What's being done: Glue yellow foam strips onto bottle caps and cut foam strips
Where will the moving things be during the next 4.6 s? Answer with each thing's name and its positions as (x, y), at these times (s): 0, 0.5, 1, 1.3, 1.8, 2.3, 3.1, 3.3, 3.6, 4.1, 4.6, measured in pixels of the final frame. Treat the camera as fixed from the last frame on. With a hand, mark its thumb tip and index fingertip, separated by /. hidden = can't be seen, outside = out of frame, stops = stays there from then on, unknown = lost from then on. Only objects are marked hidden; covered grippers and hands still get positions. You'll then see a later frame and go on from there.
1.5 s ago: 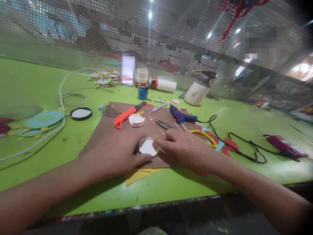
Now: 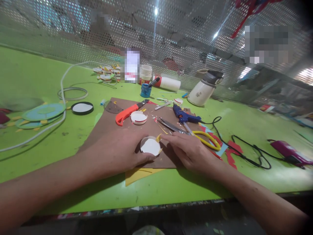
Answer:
small yellow foam strip: hidden hidden hidden hidden hidden hidden (129, 141) (131, 141) (140, 131) (152, 127) (152, 124)
left hand: (152, 155)/(146, 146) (152, 154)/(146, 149) (154, 155)/(146, 148) (154, 154)/(147, 143) (153, 154)/(141, 151) (152, 154)/(154, 132) (142, 100)/(153, 123) (143, 102)/(155, 122) (145, 105)/(151, 128) (152, 127)/(143, 135) (150, 125)/(145, 131)
right hand: (172, 145)/(160, 144) (166, 152)/(156, 149) (172, 147)/(157, 148) (175, 151)/(159, 154) (175, 160)/(160, 155) (181, 140)/(167, 135) (136, 139)/(134, 144) (138, 141)/(137, 145) (145, 134)/(149, 140) (158, 115)/(159, 126) (158, 116)/(159, 131)

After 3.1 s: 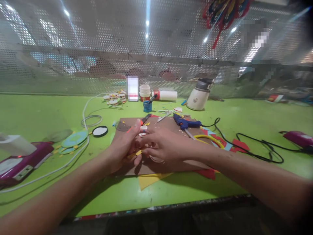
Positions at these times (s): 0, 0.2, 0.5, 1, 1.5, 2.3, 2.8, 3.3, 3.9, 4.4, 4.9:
small yellow foam strip: (138, 153) (140, 153) (146, 144) (155, 139) (154, 136) (156, 140) (152, 138) (144, 128) (151, 139) (147, 141) (149, 144)
left hand: (143, 121)/(155, 135) (145, 122)/(157, 134) (147, 123)/(154, 140) (155, 139)/(149, 146) (153, 137)/(150, 143) (150, 146)/(154, 135) (152, 140)/(150, 146) (145, 131)/(142, 138) (153, 141)/(147, 147) (149, 138)/(144, 143) (152, 141)/(146, 140)
right hand: (144, 150)/(143, 154) (146, 152)/(145, 155) (150, 145)/(154, 150) (158, 129)/(160, 137) (159, 129)/(161, 142) (157, 136)/(162, 142) (160, 129)/(161, 135) (161, 142)/(161, 146) (166, 145)/(173, 152) (179, 129)/(181, 135) (187, 131)/(185, 134)

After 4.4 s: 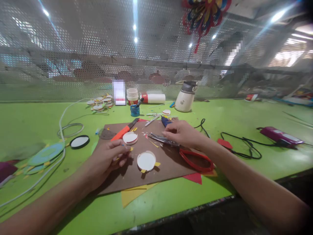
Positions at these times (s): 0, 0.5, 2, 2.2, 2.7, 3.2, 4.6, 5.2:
blue hot glue gun: (167, 122) (167, 122) (171, 124) (172, 120) (183, 106) (175, 122) (173, 126) (170, 127)
small yellow foam strip: (131, 149) (133, 152) hidden hidden hidden (128, 157) (135, 155) hidden
left hand: (132, 146)/(128, 151) (136, 149)/(130, 149) (134, 158)/(132, 163) (134, 157)/(130, 159) (136, 160)/(130, 163) (142, 157)/(133, 163) (134, 151)/(138, 152) (137, 147)/(125, 151)
right hand: (165, 133)/(167, 139) (173, 134)/(173, 137) (178, 130)/(171, 124) (178, 127)/(173, 121) (182, 119)/(178, 127) (183, 138)/(183, 145) (180, 137)/(182, 144) (178, 137)/(183, 145)

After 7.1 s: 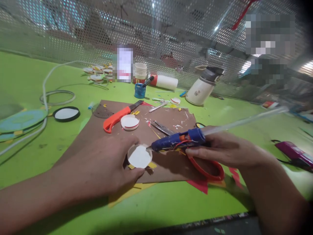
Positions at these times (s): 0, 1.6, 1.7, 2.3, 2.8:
white cap with yellow foam tabs: (140, 157) (147, 154) (147, 154) (141, 151) (138, 156)
blue hot glue gun: (180, 140) (183, 132) (186, 128) (187, 131) (179, 139)
right hand: (187, 155)/(191, 159) (188, 144)/(189, 151) (190, 140)/(189, 147) (190, 141)/(191, 147) (183, 149)/(184, 154)

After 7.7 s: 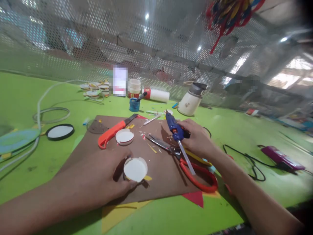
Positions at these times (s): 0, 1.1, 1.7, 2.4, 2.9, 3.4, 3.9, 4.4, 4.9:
blue hot glue gun: (175, 127) (158, 128) (159, 143) (156, 147) stops
small yellow foam strip: hidden hidden hidden (101, 164) (109, 161) (111, 155) (134, 139) (134, 145) (133, 148)
left hand: (135, 177)/(126, 173) (134, 177)/(132, 165) (134, 179)/(130, 165) (122, 118)/(131, 146) unknown
right hand: (176, 136)/(171, 127) (165, 136)/(156, 126) (168, 149)/(164, 135) (138, 146)/(133, 151) (115, 162)/(113, 164) (118, 153)/(119, 164) (132, 143)/(135, 155) (132, 149)/(135, 160) (137, 152)/(137, 148)

